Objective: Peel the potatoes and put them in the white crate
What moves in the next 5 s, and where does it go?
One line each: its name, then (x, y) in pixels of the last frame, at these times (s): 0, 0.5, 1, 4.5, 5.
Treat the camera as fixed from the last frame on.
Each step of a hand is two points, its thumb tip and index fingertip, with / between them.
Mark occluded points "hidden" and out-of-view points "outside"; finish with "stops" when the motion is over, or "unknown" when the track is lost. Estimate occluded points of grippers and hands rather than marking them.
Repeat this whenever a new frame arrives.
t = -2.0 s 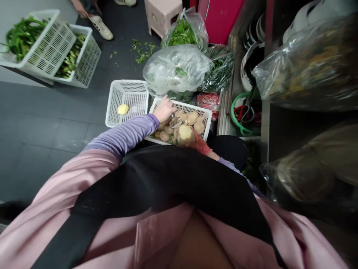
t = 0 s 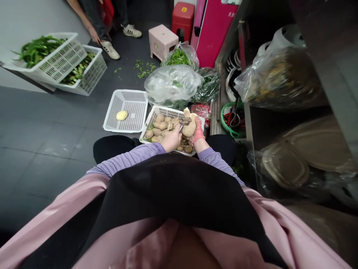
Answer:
large partly peeled potato: (189, 125) (190, 119) (196, 115) hidden hidden
fully peeled yellow potato: (122, 115) (122, 115) (122, 115) (52, 172) hidden
metal vegetable peeler: (183, 123) (178, 113) (183, 121) hidden hidden
left hand: (180, 134)/(181, 126) (178, 119)/(180, 114) (180, 128)/(183, 126) (78, 160)/(76, 158) unknown
right hand: (196, 116)/(185, 119) (196, 109)/(188, 112) (202, 108)/(192, 111) unknown

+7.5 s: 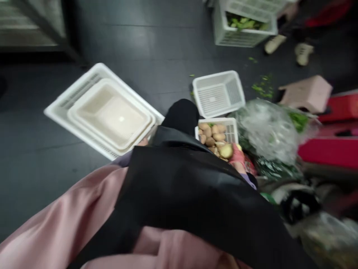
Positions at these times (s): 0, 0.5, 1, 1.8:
nested white plastic tubs: hidden hidden (109, 101) (128, 100)

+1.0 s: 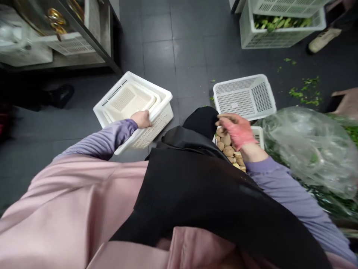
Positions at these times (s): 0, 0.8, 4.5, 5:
large white perforated crate: (133, 112) (147, 106) (167, 88) (155, 100)
nested white plastic tubs: (131, 103) (146, 103) hidden hidden
left hand: (151, 124)/(147, 118) (170, 112)/(166, 105) (165, 59)/(172, 70) (167, 92)/(168, 89)
right hand: (218, 119)/(218, 118) (164, 107)/(167, 101) (172, 82)/(175, 87) (173, 94)/(173, 93)

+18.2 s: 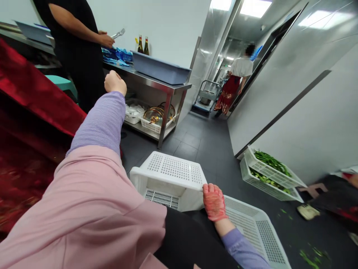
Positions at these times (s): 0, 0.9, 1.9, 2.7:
slim metal utensil: hidden hidden (180, 135) (166, 151)
right hand: (209, 190)/(205, 188) (208, 192)/(205, 188) (213, 202)/(209, 195) (207, 192)/(204, 186)

